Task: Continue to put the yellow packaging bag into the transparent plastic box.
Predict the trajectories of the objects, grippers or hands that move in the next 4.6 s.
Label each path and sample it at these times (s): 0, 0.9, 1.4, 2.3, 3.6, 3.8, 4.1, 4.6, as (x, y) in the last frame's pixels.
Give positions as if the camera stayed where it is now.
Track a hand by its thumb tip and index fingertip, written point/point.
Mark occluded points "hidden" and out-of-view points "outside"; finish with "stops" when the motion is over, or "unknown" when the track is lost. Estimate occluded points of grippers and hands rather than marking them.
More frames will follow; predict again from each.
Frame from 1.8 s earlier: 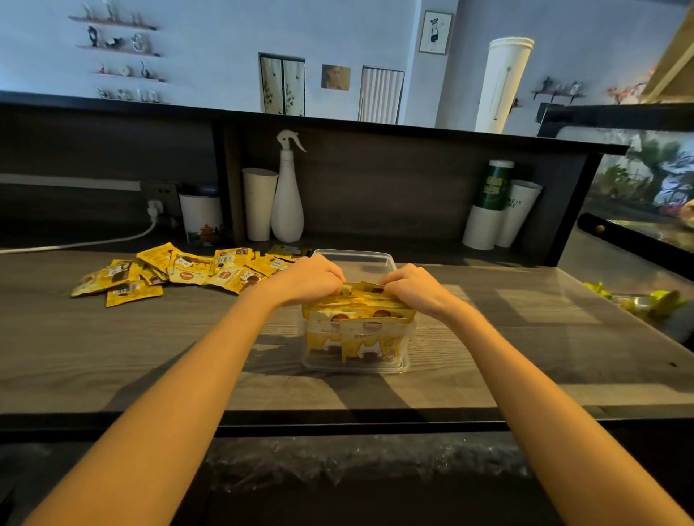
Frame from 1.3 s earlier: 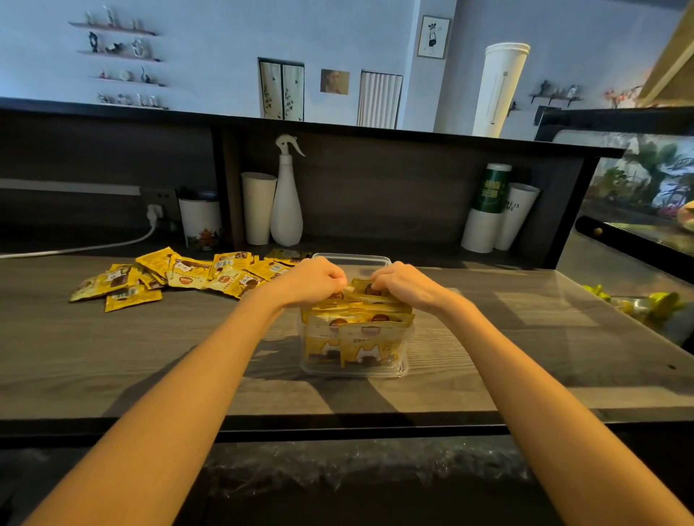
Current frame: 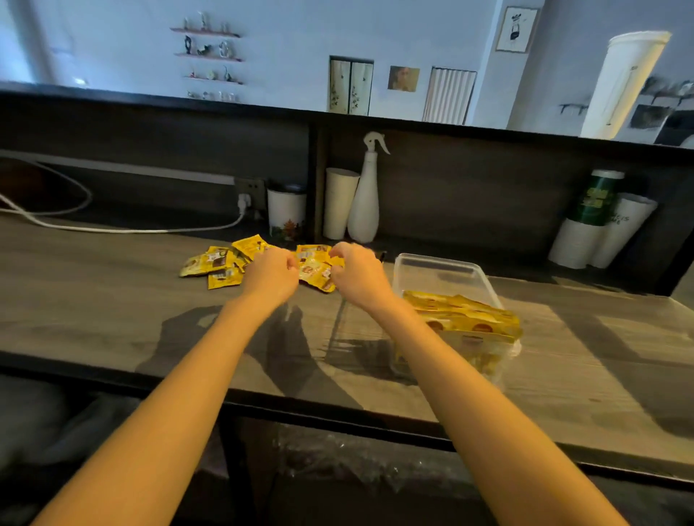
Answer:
yellow snack packet: (317, 275) (317, 275) (297, 288) (294, 290) (430, 263) (427, 268) (437, 271) (426, 276)
yellow snack packet: hidden (367, 290) (358, 284) (327, 251) (499, 263) (497, 266) (490, 269) (481, 267)
left hand: (284, 264)/(294, 269) (290, 272)/(275, 264) (273, 260)/(277, 260) (304, 239)/(304, 250) (476, 221)/(473, 223) (472, 220)/(463, 226) (459, 212)/(452, 223) (458, 217)/(447, 226)
right hand: (338, 265)/(331, 252) (309, 285)/(309, 285) (345, 300)/(365, 282) (346, 260)/(343, 217) (478, 240)/(487, 231) (480, 241)/(490, 237) (482, 239)/(483, 242) (499, 233)/(488, 244)

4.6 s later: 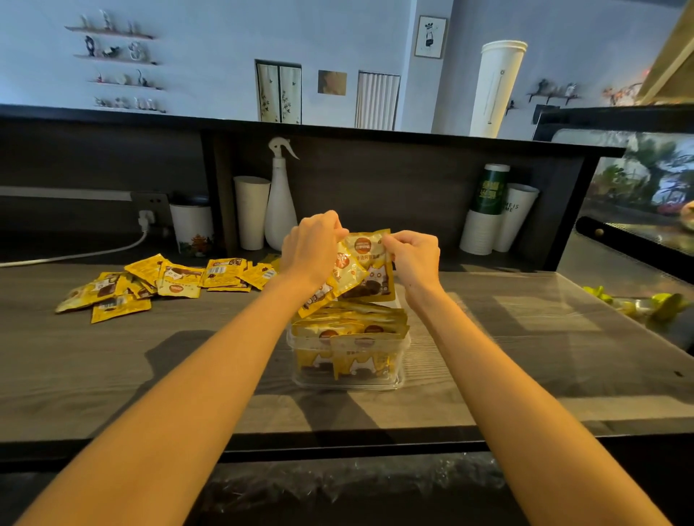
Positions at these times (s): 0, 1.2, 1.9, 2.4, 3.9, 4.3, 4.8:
yellow snack packet: (334, 280) (334, 287) (321, 297) (328, 303) hidden hidden hidden
yellow snack packet: (371, 267) (367, 268) (359, 295) (364, 298) hidden hidden hidden
yellow snack packet: (90, 293) (90, 293) (90, 293) (90, 293) (90, 293) (90, 293) (72, 297)
left hand: (343, 220)/(337, 229) (316, 273)/(323, 269) (313, 283)/(323, 299) (334, 288)/(321, 305) (116, 298)/(120, 306) (137, 299)/(132, 301) (119, 298)/(110, 280)
right hand: (386, 232)/(376, 244) (381, 255)/(378, 254) (369, 290)/(358, 287) (372, 294)/(366, 311) (182, 289)/(186, 287) (176, 295)/(185, 287) (173, 285)/(182, 281)

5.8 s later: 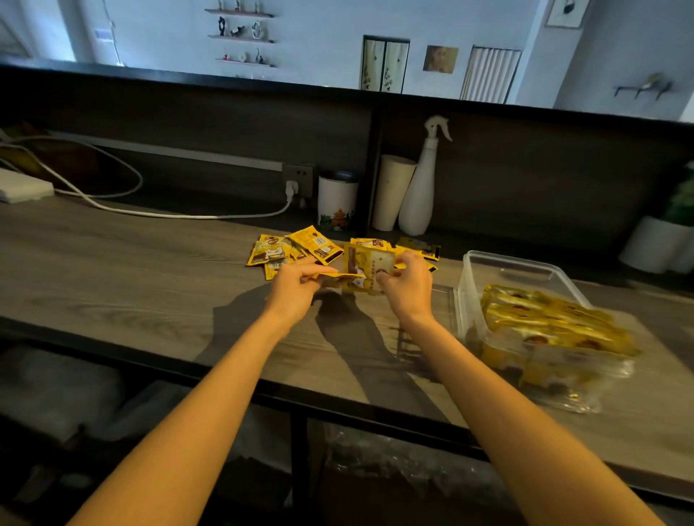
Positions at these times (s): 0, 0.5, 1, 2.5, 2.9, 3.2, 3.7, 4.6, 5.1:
yellow snack packet: (336, 275) (344, 302) (354, 280) (516, 269) (502, 290) (498, 289) (507, 291) (502, 286) hidden
yellow snack packet: (370, 269) (384, 281) (402, 275) (570, 273) (559, 282) (548, 288) (546, 293) (548, 293) hidden
left hand: (310, 283)/(330, 267) (344, 299)/(326, 262) (348, 279)/(342, 260) (499, 250)/(509, 238) (501, 270)/(507, 287) (492, 273)/(495, 291) (522, 290)/(521, 305) (514, 266)/(512, 282) (516, 270)/(505, 294)
right hand: (378, 273)/(384, 261) (404, 275)/(401, 265) (422, 263)/(418, 258) (592, 257)/(578, 252) (582, 267)/(561, 258) (562, 283)/(540, 275) (560, 287)/(534, 282) (561, 276)/(547, 291) (570, 269)/(545, 288)

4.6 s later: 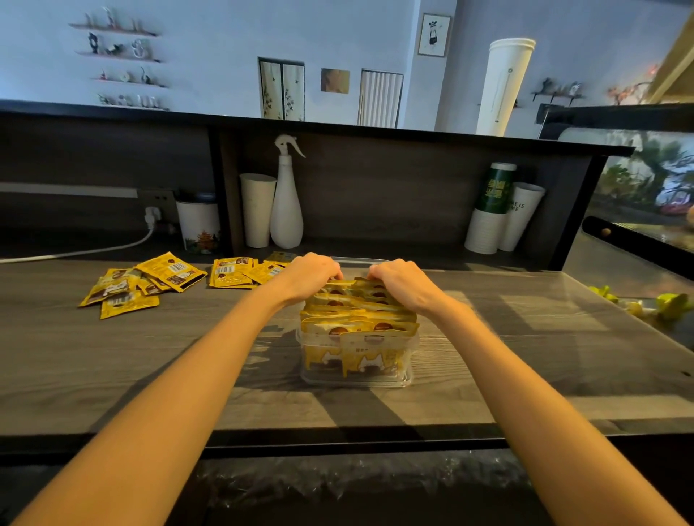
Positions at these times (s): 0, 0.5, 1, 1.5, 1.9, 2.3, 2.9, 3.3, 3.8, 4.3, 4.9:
yellow snack packet: (107, 286) (107, 286) (107, 286) (107, 286) (107, 286) (107, 286) (107, 286) (112, 277) (96, 275) (141, 298) (180, 339)
yellow snack packet: (170, 272) (170, 272) (170, 272) (170, 272) (170, 272) (170, 272) (170, 272) (164, 269) (178, 267) (224, 295) (235, 333)
left hand: (335, 266)/(342, 281) (334, 270)/(335, 293) (313, 260)/(321, 264) (327, 280)/(343, 283) (326, 277)/(345, 282) (272, 253)/(291, 251) (126, 314)/(132, 312) (144, 291)/(119, 276) (103, 286)/(100, 269) (137, 300)/(145, 279) (160, 340)/(147, 305)
right hand: (370, 270)/(369, 284) (372, 263)/(363, 282) (365, 267)/(364, 283) (371, 281)/(359, 281) (371, 278)/(359, 277) (334, 247)/(322, 235) (196, 297)/(195, 300) (170, 287)/(178, 262) (190, 272)/(195, 271) (230, 289)/(234, 294) (227, 323)/(241, 320)

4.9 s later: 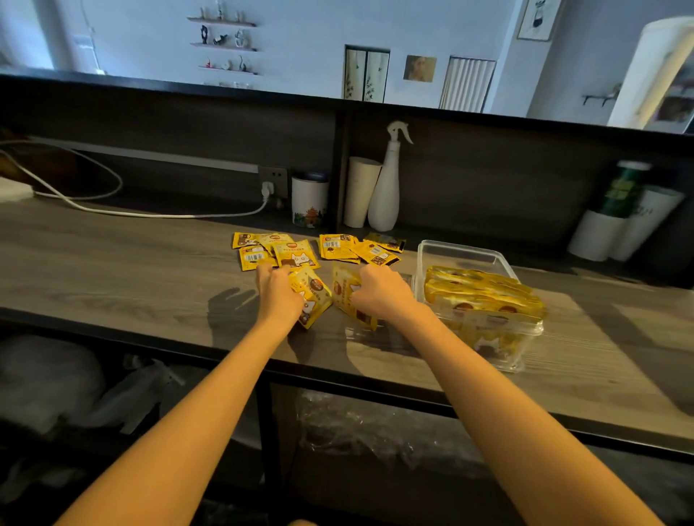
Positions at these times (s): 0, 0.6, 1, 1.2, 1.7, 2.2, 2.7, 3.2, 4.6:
yellow snack packet: (309, 295) (309, 292) (313, 299) (317, 270) (410, 207) (460, 256) (460, 262) (455, 265) (457, 269)
yellow snack packet: (354, 297) (360, 285) (360, 299) (371, 270) (459, 202) (496, 245) (492, 268) (488, 270) (495, 274)
left hand: (295, 293)/(285, 262) (299, 288)/(293, 274) (307, 288)/(302, 281) (306, 254)/(305, 240) (394, 196)/(388, 196) (445, 249)/(441, 246) (446, 260)/(453, 269) (453, 258)/(452, 271) (463, 245)/(455, 277)
right hand: (353, 286)/(361, 286) (364, 292)/(373, 271) (368, 271)/(365, 293) (378, 245)/(371, 262) (481, 186)/(470, 190) (519, 239)/(509, 238) (504, 259)/(493, 263) (501, 264)/(489, 269) (504, 260)/(497, 286)

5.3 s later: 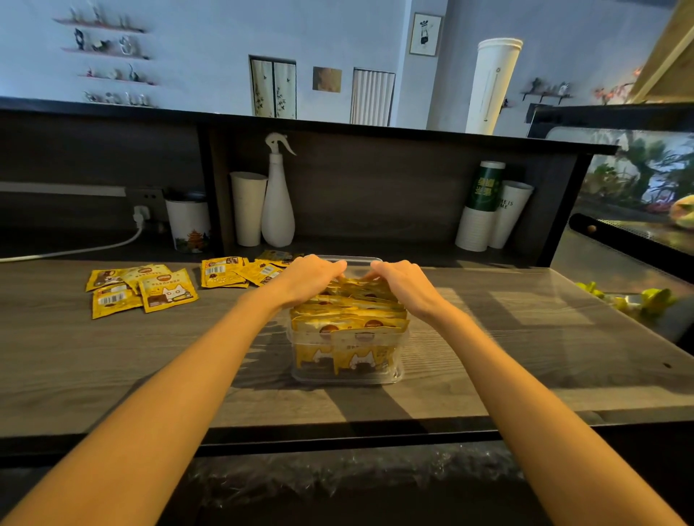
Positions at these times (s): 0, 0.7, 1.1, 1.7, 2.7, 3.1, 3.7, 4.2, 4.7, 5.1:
yellow snack packet: (115, 300) (115, 300) (115, 300) (115, 300) (124, 296) (124, 287) (153, 327) (159, 309) (144, 307) (169, 311)
yellow snack packet: (168, 291) (168, 291) (168, 291) hidden (159, 289) (170, 290) (194, 312) (209, 300) (217, 296) (225, 304)
left hand: (343, 259)/(345, 278) (346, 260)/(347, 288) (343, 256)/(347, 279) (207, 229)/(209, 247) (126, 293)/(103, 281) (119, 287)/(113, 272) (151, 309)/(137, 298) (150, 286)/(146, 270) (143, 300)/(138, 289) (171, 302)/(176, 273)
right hand: (370, 259)/(357, 279) (370, 260)/(359, 288) (368, 255)/(357, 277) (263, 232)/(261, 225) (148, 293)/(178, 278) (176, 285)/(174, 279) (196, 304)/(196, 301) (213, 289)/(214, 277) (228, 284)/(237, 271) (241, 296)/(251, 275)

